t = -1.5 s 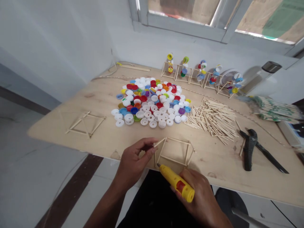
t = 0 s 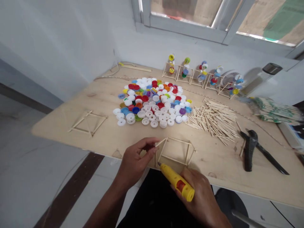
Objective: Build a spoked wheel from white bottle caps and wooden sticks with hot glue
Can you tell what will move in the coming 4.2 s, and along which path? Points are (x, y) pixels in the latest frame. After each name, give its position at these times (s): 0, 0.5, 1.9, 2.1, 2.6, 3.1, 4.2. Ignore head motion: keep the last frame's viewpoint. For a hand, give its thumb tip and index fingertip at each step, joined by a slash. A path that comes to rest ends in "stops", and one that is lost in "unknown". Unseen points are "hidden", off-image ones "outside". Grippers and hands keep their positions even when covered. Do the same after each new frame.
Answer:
yellow hot glue gun: (178, 182) (178, 183) (175, 175) stops
wooden stick triangle: (160, 149) (158, 151) (150, 163) stops
left hand: (156, 148)/(159, 142) (155, 149)/(157, 142) (146, 165)/(151, 160) stops
right hand: (178, 184)/(183, 189) (178, 185)/(183, 189) (175, 176)/(178, 181) (174, 176)/(177, 180) (175, 174)/(178, 182) stops

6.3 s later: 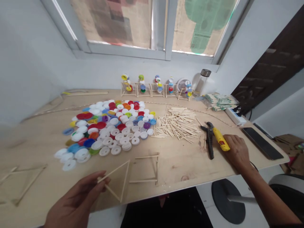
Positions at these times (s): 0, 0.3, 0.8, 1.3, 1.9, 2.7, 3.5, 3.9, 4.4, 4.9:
yellow hot glue gun: (222, 141) (220, 142) (218, 146) stops
wooden stick triangle: (117, 180) (117, 180) (115, 181) (115, 180) (123, 177) (135, 172) (135, 174) (135, 173) (137, 173) (138, 173)
wooden stick frame with two rails: (150, 169) (150, 169) (150, 169) (150, 168) (160, 169) stops
left hand: (101, 180)/(100, 175) (104, 180)/(102, 174) (104, 183)/(101, 175) (106, 181)/(105, 173) (116, 177)/(116, 169) (131, 171)/(131, 164) (132, 171)/(132, 163) (133, 171)/(134, 164) (136, 172)/(136, 164) (134, 180)/(136, 170)
right hand: (222, 142)/(222, 140) (222, 148)/(221, 140) (181, 172)/(179, 168) (156, 176)/(159, 180) (167, 176)/(169, 183) (170, 176)/(173, 184) (168, 175)/(171, 183) stops

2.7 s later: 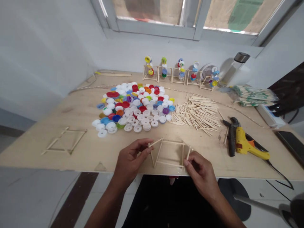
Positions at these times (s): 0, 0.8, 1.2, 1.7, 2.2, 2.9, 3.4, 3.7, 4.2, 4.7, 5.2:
left hand: (152, 148)/(151, 143) (153, 149)/(153, 142) (154, 149)/(154, 143) (156, 150)/(156, 143) (154, 157)/(155, 148) (153, 163)/(156, 159) stops

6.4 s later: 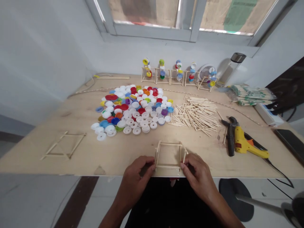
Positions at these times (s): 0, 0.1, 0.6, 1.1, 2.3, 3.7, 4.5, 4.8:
wooden stick triangle: (157, 155) (157, 155) (158, 155) (158, 155) (158, 154) (89, 154) (78, 148) (77, 147)
wooden stick frame with two rails: (175, 156) (175, 156) (175, 156) (175, 156) (175, 157) (103, 160) (93, 153) (92, 153)
left hand: (154, 166)/(156, 164) (154, 166)/(155, 164) (154, 166)/(155, 164) (154, 165)/(155, 164) (154, 163)/(155, 160) (71, 164)/(78, 162) (63, 154)/(69, 153) (59, 153)/(65, 152)
right hand: (183, 164)/(186, 171) (183, 164)/(185, 171) (183, 164)/(186, 172) (183, 164)/(186, 171) (184, 165)/(184, 168) (107, 165)/(106, 163) (99, 159)/(96, 155) (100, 162)/(97, 157)

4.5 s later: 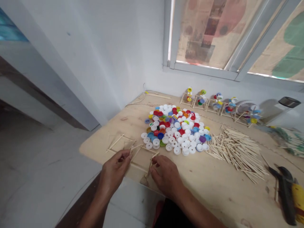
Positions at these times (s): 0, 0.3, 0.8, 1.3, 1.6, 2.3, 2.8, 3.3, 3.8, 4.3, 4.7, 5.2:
white bottle cap with hole: hidden hidden hidden hidden hidden hidden (193, 150) (207, 163) (205, 165) (204, 165) (204, 167) (200, 168)
white bottle cap with hole: hidden hidden hidden hidden hidden hidden (189, 148) (212, 171) (215, 174) (215, 174) (215, 174) (209, 175)
left hand: (132, 156)/(131, 156) (130, 154)/(129, 153) (128, 155)/(126, 151) (173, 167)/(177, 165) (181, 156)/(183, 150) (187, 154)/(189, 151) (192, 159)/(195, 158) (204, 172)/(209, 171) (199, 168)/(201, 164) (200, 170)/(204, 164) (202, 171)/(204, 166) (198, 171)/(200, 166)
right hand: (153, 169)/(150, 165) (153, 172)/(150, 166) (176, 182)/(172, 176) (217, 186)/(212, 182) (218, 188)/(213, 186) (215, 188)/(210, 186) (216, 188)/(212, 186) (216, 189)/(212, 186) (216, 189)/(212, 185) (217, 189)/(213, 185) (218, 188)/(213, 185) (206, 180)/(204, 173)

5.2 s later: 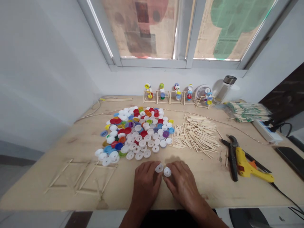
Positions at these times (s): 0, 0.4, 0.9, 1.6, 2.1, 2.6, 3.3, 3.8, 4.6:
purple bottle cap: (166, 134) (166, 134) (166, 134) (166, 134) (166, 134) (165, 134) (173, 142) (167, 134) (167, 134)
left hand: (158, 172)/(161, 165) (157, 171)/(162, 163) (151, 165)/(152, 158) (162, 175)/(166, 165) (161, 175)/(166, 164) (160, 175)/(165, 164) (158, 174)/(164, 164) (158, 174)/(164, 164) (139, 133)/(139, 128)
right hand: (168, 176)/(166, 170) (170, 169)/(166, 165) (177, 172)/(172, 164) (175, 152)/(171, 148) (168, 140)/(166, 136) (165, 137)/(164, 132) (174, 145)/(170, 138) (169, 138)/(165, 131) (182, 173)/(177, 173)

